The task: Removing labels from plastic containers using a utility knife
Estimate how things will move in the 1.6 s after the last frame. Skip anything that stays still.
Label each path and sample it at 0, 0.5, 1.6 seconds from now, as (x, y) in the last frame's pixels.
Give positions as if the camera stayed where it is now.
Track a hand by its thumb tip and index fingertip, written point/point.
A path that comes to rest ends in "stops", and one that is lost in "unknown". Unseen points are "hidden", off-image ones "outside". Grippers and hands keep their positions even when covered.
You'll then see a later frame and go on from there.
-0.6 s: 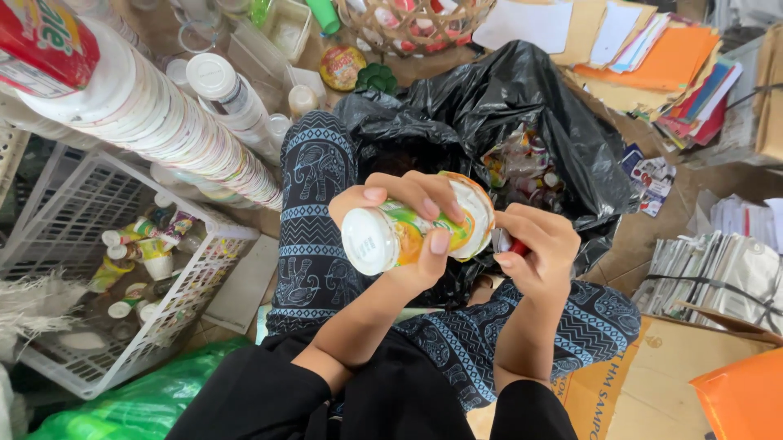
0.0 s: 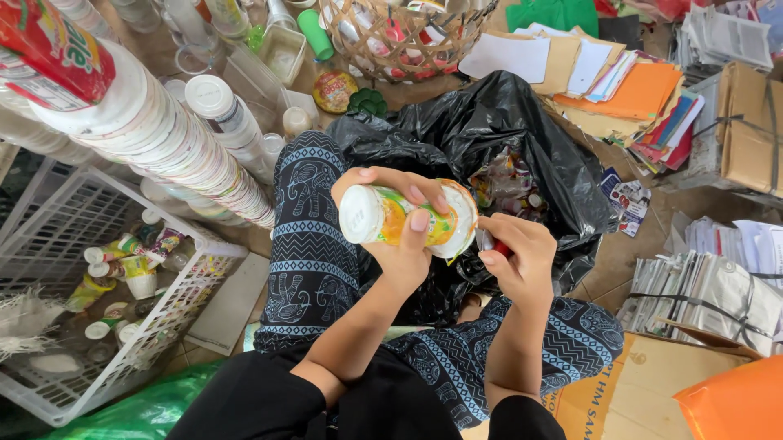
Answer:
red utility knife: (493, 243) (496, 241) (501, 228)
left hand: (420, 210)/(375, 181) (435, 207)/(383, 166) (441, 201)/(393, 162)
right hand: (479, 255)/(473, 225) (485, 251)/(475, 225) (490, 231)/(481, 215)

